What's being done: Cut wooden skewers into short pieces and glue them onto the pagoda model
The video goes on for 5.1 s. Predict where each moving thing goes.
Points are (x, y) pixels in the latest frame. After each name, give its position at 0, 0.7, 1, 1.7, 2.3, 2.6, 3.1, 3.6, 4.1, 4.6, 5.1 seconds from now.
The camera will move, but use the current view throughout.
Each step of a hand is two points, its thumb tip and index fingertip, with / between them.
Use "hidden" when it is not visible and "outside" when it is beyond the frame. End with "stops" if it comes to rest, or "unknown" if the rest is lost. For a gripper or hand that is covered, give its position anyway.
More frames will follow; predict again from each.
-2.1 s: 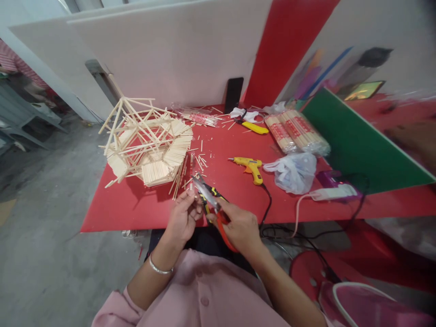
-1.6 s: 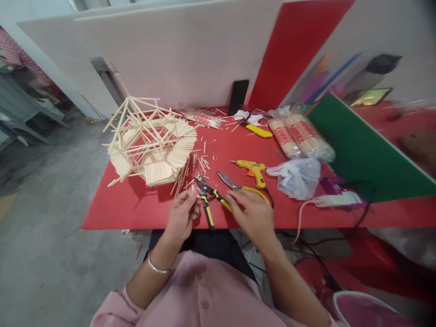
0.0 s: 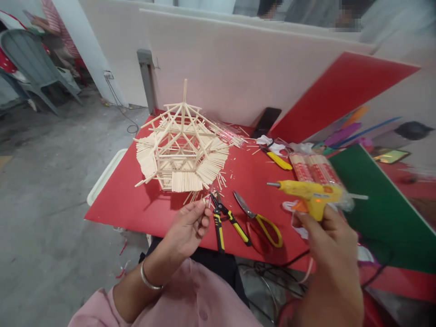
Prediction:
yellow hot glue gun: (312, 193) (246, 174) (243, 172) (238, 171) (239, 174) (238, 173) (238, 169) (242, 171) (242, 173) stops
short wooden skewer piece: (206, 201) (207, 190) stops
left hand: (207, 202)/(203, 208) (209, 193)/(202, 198) (208, 195)/(202, 199) (207, 196)/(203, 199) (207, 196)/(204, 200) (207, 196)/(204, 200) (208, 196)/(204, 201) (207, 193)/(203, 199) stops
right hand: (294, 212)/(297, 215) (246, 186)/(256, 184) (245, 185)/(253, 182) (244, 181)/(252, 184) (246, 184)/(252, 184) (246, 183)/(253, 184) (247, 179)/(254, 187) (250, 179)/(260, 190) (253, 180)/(259, 188) (251, 181)/(260, 193) (251, 182)/(261, 193)

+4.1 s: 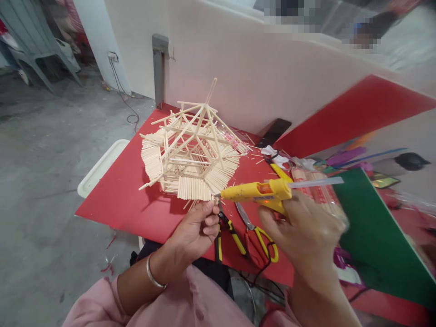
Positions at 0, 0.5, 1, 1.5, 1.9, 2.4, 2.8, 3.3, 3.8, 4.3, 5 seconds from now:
right hand: (268, 199)/(275, 208) (266, 198)/(276, 213) (265, 200)/(276, 213) (265, 200)/(276, 211) (266, 199)/(278, 214) (266, 199)/(277, 213) (265, 199)/(276, 213) (265, 198)/(276, 212) (266, 199)/(279, 216) (267, 200)/(280, 217) (265, 200)/(276, 213)

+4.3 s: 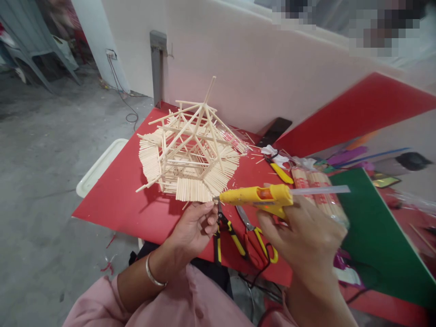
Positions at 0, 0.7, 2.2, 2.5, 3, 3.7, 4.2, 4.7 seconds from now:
yellow hot glue gun: (263, 197) (262, 197) (260, 196) (258, 194) (258, 193) (265, 189) (281, 200) (348, 257)
short wooden skewer piece: (215, 203) (215, 203) (214, 203) (214, 203) (215, 203) (215, 203) (216, 206) (219, 212)
left hand: (214, 204)/(210, 208) (215, 203)/(212, 208) (215, 209)/(214, 209) (214, 208)/(214, 209) (214, 209)/(213, 212) (215, 210)/(215, 212) (215, 212)/(211, 213) (220, 223)/(213, 213)
right hand: (267, 203)/(280, 221) (265, 202)/(276, 216) (263, 202)/(272, 212) (264, 203)/(269, 211) (264, 199)/(270, 209) (264, 199)/(276, 209) (256, 215)/(275, 219) (331, 275)/(332, 278)

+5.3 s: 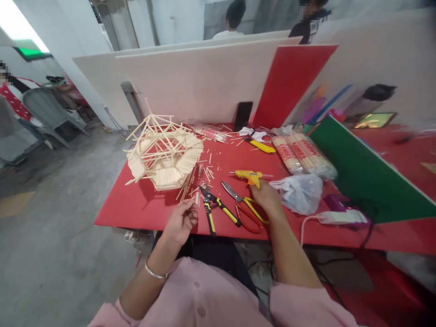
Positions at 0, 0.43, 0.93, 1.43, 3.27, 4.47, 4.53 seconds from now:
short wooden skewer piece: (195, 199) hidden hidden hidden (187, 177) stops
left hand: (193, 203)/(191, 202) (184, 199)/(183, 214) (158, 195)/(149, 186) (164, 194)/(154, 183) unknown
right hand: (253, 184)/(256, 184) (231, 198)/(231, 189) (179, 227)/(177, 210) (181, 207)/(180, 203) (185, 180)/(186, 179) stops

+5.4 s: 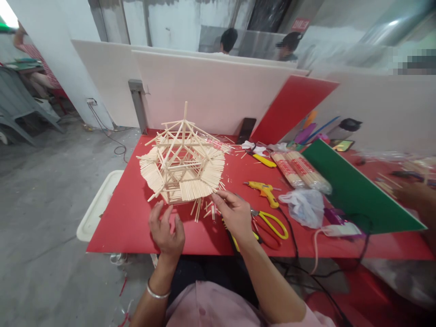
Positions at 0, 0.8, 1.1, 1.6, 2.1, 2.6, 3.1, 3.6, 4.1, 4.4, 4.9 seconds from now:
left hand: (176, 216)/(172, 206) (178, 212)/(174, 202) (178, 212)/(173, 202) (178, 213)/(173, 202) (177, 213)/(173, 202) (177, 212)/(173, 202) (177, 213)/(172, 202) (177, 213)/(172, 202) (175, 214)/(171, 205) (179, 217)/(180, 212) (205, 222)/(210, 220)
right hand: (214, 195)/(210, 193) (214, 195)/(210, 192) (213, 194)/(210, 191) (213, 195)/(210, 192) (214, 195)/(210, 191) (214, 195)/(210, 192) (214, 195)/(210, 192) (214, 195)/(210, 192) (231, 195)/(227, 191) (242, 202)/(233, 201) (233, 203)/(231, 204)

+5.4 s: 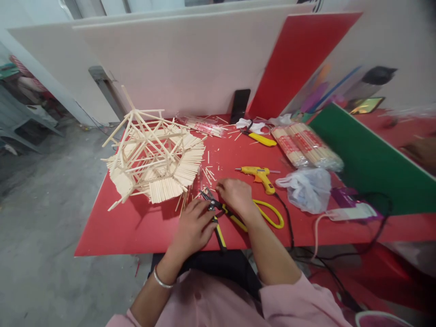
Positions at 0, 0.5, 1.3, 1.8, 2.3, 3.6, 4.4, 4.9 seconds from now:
scissors with red and yellow handles: (258, 207) (258, 207) (258, 207) (258, 207) (258, 207) (257, 206) (241, 241) (235, 241)
short wooden skewer piece: hidden hidden hidden hidden hidden (216, 219) (208, 221) (202, 220)
left hand: (214, 223)/(217, 212) (207, 208)/(212, 205) (202, 210)/(208, 209) (202, 210)/(207, 208) (199, 207)/(205, 206) (221, 219)/(213, 217) (210, 231)/(218, 225) (206, 229)/(212, 234)
right hand: (219, 185)/(220, 187) (211, 173)/(211, 176) (207, 180)/(210, 175) (214, 171)/(214, 169) (214, 188)/(213, 188) (262, 216)/(258, 193) (232, 254)/(226, 219) (227, 255)/(224, 222)

